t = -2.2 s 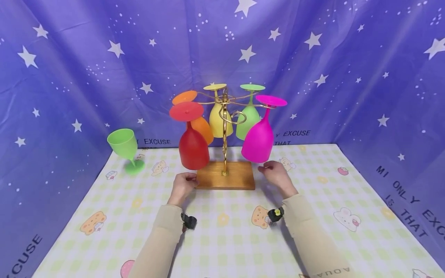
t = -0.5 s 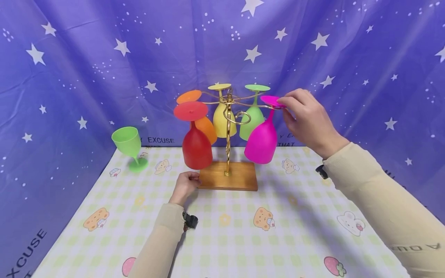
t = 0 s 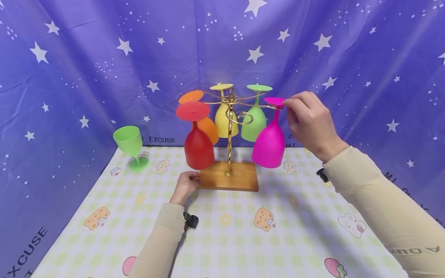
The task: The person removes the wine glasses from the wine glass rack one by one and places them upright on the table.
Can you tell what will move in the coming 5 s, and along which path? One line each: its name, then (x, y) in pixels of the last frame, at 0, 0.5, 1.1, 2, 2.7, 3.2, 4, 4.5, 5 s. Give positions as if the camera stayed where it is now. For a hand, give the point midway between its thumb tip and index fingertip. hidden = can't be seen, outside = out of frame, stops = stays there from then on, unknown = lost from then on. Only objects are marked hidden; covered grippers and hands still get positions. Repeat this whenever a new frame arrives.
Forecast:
magenta plastic wine glass: (270, 139) (272, 141) (265, 136) (270, 134) (280, 144) (271, 158) (256, 174) (249, 177) (243, 182)
left hand: (206, 180) (206, 180) (206, 181) (206, 180) (206, 180) (206, 180) (212, 179) (219, 188) (230, 194)
right hand: (295, 105) (293, 101) (281, 95) (290, 95) (310, 108) (303, 126) (290, 149) (284, 155) (278, 161)

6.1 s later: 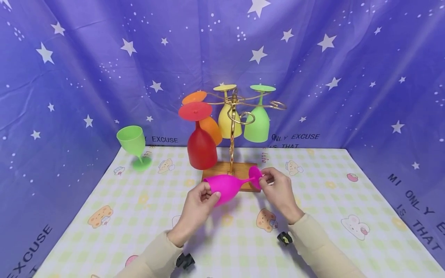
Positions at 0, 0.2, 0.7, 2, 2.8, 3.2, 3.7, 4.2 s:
magenta plastic wine glass: (229, 186) (226, 186) (213, 185) (173, 155) (165, 140) (163, 142) (163, 144) (159, 143)
left hand: (223, 196) (219, 195) (206, 193) (173, 155) (166, 131) (165, 132) (167, 136) (168, 136)

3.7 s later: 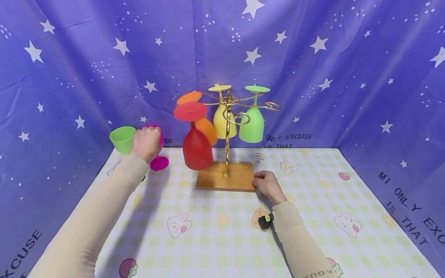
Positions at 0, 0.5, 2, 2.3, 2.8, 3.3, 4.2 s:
left hand: (162, 137) (163, 136) (196, 172) (200, 176) (202, 179) (205, 182) (203, 182)

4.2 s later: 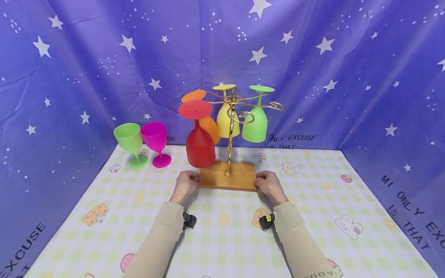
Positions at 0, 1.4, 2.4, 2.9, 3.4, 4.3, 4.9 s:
green plastic wine glass: (256, 120) (256, 120) (261, 121) (262, 122) (259, 119) (249, 119) (265, 119)
right hand: (262, 179) (279, 90) (282, 91) (280, 86) (269, 80) (267, 84) (284, 83)

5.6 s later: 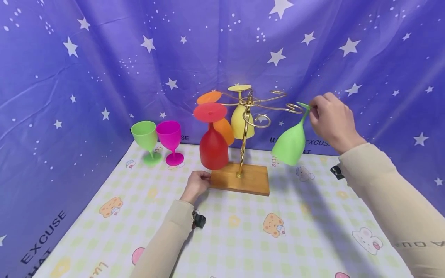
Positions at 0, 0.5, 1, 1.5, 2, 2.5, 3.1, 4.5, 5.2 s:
green plastic wine glass: (292, 141) (284, 161) (271, 173) (259, 181) (247, 185) (239, 190) (228, 189) (180, 167) (163, 158)
left hand: (217, 181) (216, 181) (216, 180) (231, 192) (239, 199) (231, 201) (215, 198) (168, 166) (155, 158)
right hand: (319, 108) (318, 133) (310, 154) (298, 168) (286, 175) (277, 183) (275, 181) (273, 183) (273, 184)

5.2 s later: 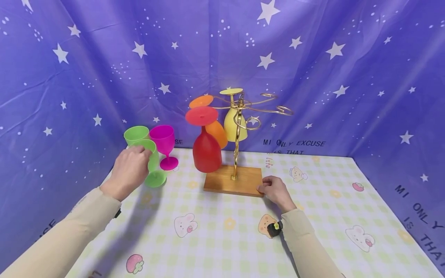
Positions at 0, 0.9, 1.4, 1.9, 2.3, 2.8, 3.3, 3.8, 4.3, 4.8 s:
green plastic wine glass: (150, 161) (148, 159) (139, 155) stops
red plastic wine glass: (207, 146) (207, 146) (207, 146) (207, 146) (207, 146) (207, 146) (204, 148) (197, 145) (205, 142) (211, 148)
left hand: (148, 163) (147, 161) (152, 158) (170, 147) (188, 131) (201, 122) (202, 119) (199, 108) (205, 106) (215, 111)

